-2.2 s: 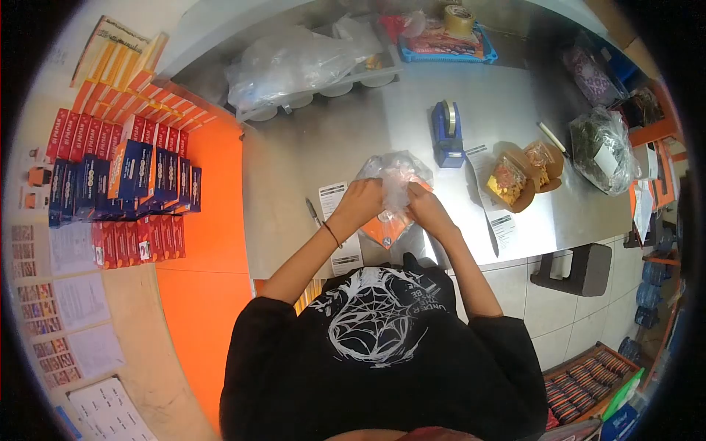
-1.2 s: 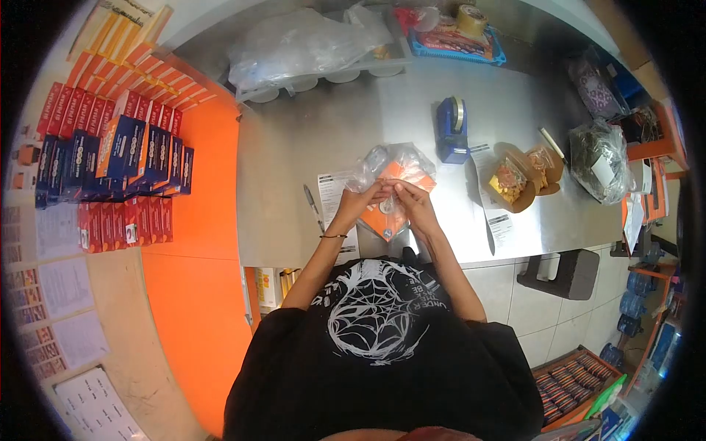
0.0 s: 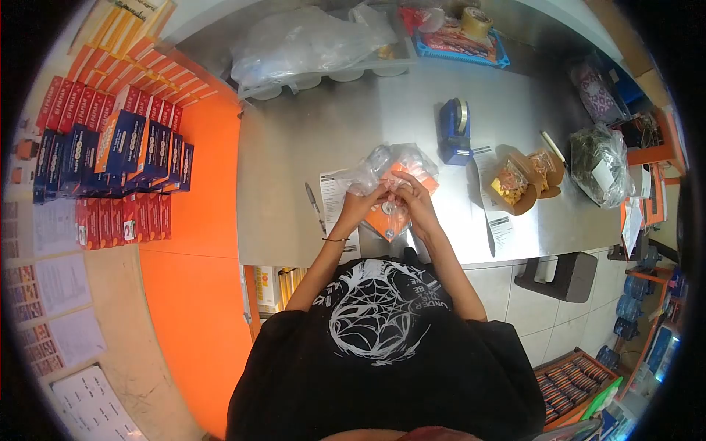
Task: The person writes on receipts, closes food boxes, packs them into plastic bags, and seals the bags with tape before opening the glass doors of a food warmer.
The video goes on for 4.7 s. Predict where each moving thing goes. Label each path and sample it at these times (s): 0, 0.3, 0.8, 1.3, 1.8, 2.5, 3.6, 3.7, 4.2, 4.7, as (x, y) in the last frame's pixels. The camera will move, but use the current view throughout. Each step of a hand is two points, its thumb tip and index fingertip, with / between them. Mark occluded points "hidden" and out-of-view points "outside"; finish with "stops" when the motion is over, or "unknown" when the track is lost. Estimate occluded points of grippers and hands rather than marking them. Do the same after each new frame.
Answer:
clear plastic bag with orange and blue boxes: (395, 191) (396, 190) (391, 190) (391, 189) (388, 186) (384, 160) (365, 106) stops
blue tape dispenser: (455, 132) (455, 132) (455, 132) (455, 132) (455, 132) (455, 132) (447, 139) (446, 139) (437, 143) (437, 144)
strip of clear tape: hidden hidden hidden hidden hidden hidden (454, 191) (451, 206) (462, 220) (482, 209)
left hand: (386, 185)/(388, 181) (383, 193)/(377, 187) (372, 176)/(378, 183) (386, 188)/(378, 187) (390, 189)/(382, 185) (388, 200)/(373, 157) (454, 171)/(439, 153) (452, 171)/(436, 157) (461, 184)/(454, 181) (462, 177)/(464, 179)
right hand: (395, 188)/(392, 175) (394, 187)/(391, 182) (444, 165)/(446, 165) (389, 175)/(392, 176) (394, 180)/(394, 182) (417, 164)/(414, 162) (455, 214)/(450, 217) (453, 237)/(447, 241) (473, 257)/(466, 258) (502, 245)/(497, 244)

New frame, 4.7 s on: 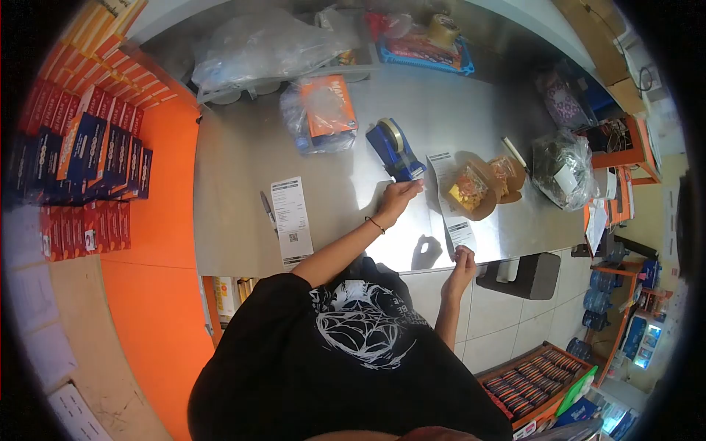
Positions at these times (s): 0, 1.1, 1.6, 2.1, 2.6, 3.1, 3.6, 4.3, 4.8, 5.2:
short white printed receipt: (291, 219) (291, 219) (291, 219) (291, 219) (280, 199) (297, 136) (291, 133) stops
black and clear pen: (269, 212) (269, 212) (269, 212) (269, 212) (269, 212) (269, 212) (269, 212) (367, 211) (487, 254) (472, 227)
strip of clear tape: (440, 216) (451, 211) (426, 215) (307, 216) (296, 181) (318, 115) hidden hidden hidden hidden
left hand: (420, 185)/(422, 186) (430, 175)/(422, 177) (415, 177)/(410, 183) (276, 210)/(275, 205) (245, 157)/(259, 153) (297, 87)/(293, 85) (290, 100)/(284, 92) (359, 232)/(352, 231) (457, 228)/(459, 216) (446, 232)/(442, 213)
right hand: (461, 251)/(456, 250) (475, 246)/(470, 250) (438, 249)/(435, 251) (344, 226)/(356, 233) (321, 190)/(331, 199) (331, 141)/(343, 153) (410, 181)/(416, 182) (431, 244)/(435, 235) (483, 234)/(464, 239) (473, 210)/(447, 205)

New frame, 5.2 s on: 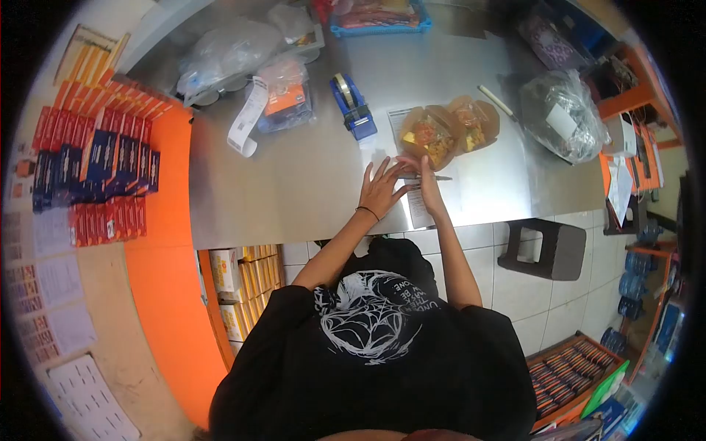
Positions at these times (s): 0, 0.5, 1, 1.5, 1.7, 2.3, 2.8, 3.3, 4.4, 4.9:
long white printed receipt: (411, 172) (411, 170) (409, 165) (407, 156) (410, 157) (403, 149) stops
black and clear pen: (428, 178) (424, 156) (424, 139) (355, 156) (329, 164) (304, 128) stops
brown paper food box: (427, 137) (427, 137) (427, 137) (427, 137) (427, 137) (447, 115) (437, 135) (436, 131) (442, 147) (452, 150)
left hand: (408, 189)/(403, 169) (408, 190)/(406, 170) (408, 190)/(405, 167) (404, 189)/(401, 166) (402, 192)/(401, 172) (442, 134)/(427, 128) (419, 118)/(412, 125) (443, 163)/(438, 142) (442, 153)/(433, 144) (454, 154)/(442, 147)
right hand: (424, 158)/(401, 159) (426, 139)/(409, 136) (414, 130)/(411, 137) (359, 158)/(356, 151) (359, 166)/(351, 151) (474, 154)/(469, 142) (475, 139)/(469, 120) (458, 162)/(454, 146) (454, 138)/(448, 123) (463, 146)/(465, 139)

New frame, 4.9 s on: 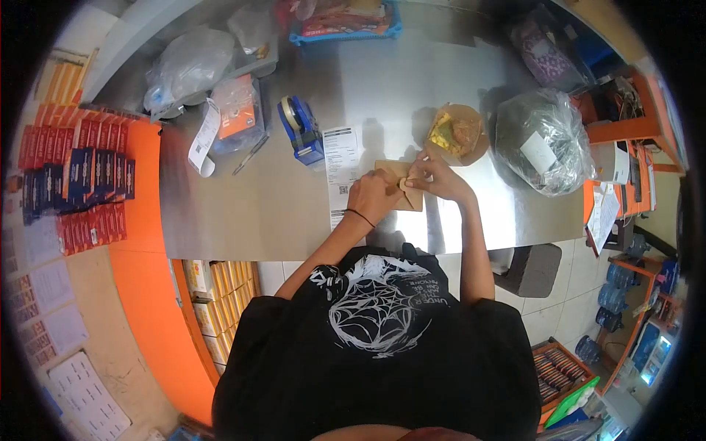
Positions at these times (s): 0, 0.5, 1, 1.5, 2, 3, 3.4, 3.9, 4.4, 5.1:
brown paper food box: (398, 185) (398, 185) (398, 185) (398, 185) (398, 183) (399, 184) (397, 183) (376, 139) (368, 133) (368, 133)
brown paper food box: (457, 133) (457, 133) (457, 133) (457, 133) (457, 133) (457, 133) (457, 133) (457, 133) (436, 155) (420, 179)
left hand: (398, 192)/(386, 183) (394, 191)/(392, 184) (398, 191)/(391, 184) (394, 189)/(390, 183) (398, 189)/(393, 182) (395, 190)/(396, 183) (394, 189)/(394, 183) (390, 150)/(389, 139) (417, 146)/(412, 146) (414, 189)/(404, 173)
right hand: (407, 185)/(414, 174) (405, 187)/(407, 178) (403, 189)/(405, 180) (404, 183)/(407, 178) (407, 186)/(402, 174) (405, 180)/(412, 167) (407, 179)/(418, 162) (417, 166)/(416, 153) (466, 164)/(467, 151) (418, 195)/(445, 170)

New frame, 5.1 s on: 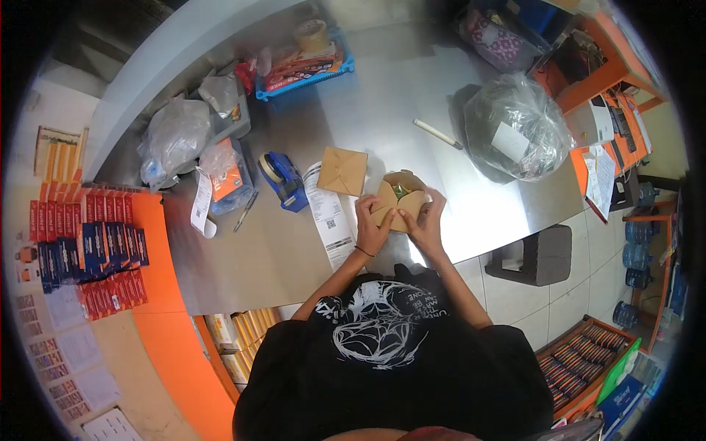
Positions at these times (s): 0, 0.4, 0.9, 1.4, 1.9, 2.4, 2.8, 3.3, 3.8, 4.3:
brown paper food box: (399, 202) (398, 206) (397, 216) (404, 221) (403, 221) (402, 222) (403, 222) (402, 221) (393, 224) hidden
left hand: (394, 213)/(381, 201) (395, 216)/(387, 194) (394, 230)/(384, 223) (405, 230)/(394, 225) (406, 229)/(394, 224) (398, 226)/(396, 221) (402, 226)/(399, 219) (396, 229)/(394, 223) (356, 204)/(349, 192) (193, 140)/(194, 138)
right hand: (399, 218)/(419, 188) (406, 222)/(402, 203) (409, 221)/(401, 199) (409, 226)/(412, 216) (411, 219)/(411, 213) (410, 221)/(409, 216) (408, 218)/(407, 214) (409, 219)/(409, 206) (402, 221)/(409, 207) (180, 179)/(173, 179)

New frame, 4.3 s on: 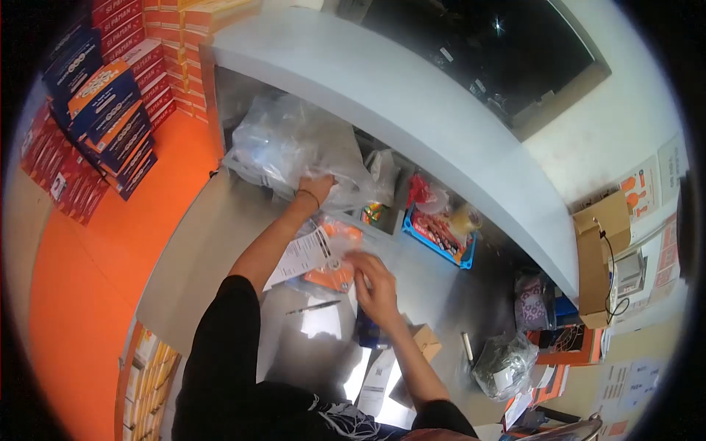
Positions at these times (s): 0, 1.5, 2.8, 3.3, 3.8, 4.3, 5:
empty clear plastic bag: (336, 176) (347, 216) outside (427, 437) (448, 404) (437, 374) (447, 377)
left hand: (329, 188)/(328, 183) (338, 231)/(337, 204) (383, 419)/(378, 415) (405, 428)/(397, 425) (415, 404)/(405, 402) (378, 380)/(373, 368) (421, 389)/(422, 368)
right hand: (360, 270)/(351, 260) (334, 257)/(373, 229) outside (449, 435)/(464, 425) (472, 410)/(479, 405) (468, 392)/(469, 392) (455, 391)/(457, 379)

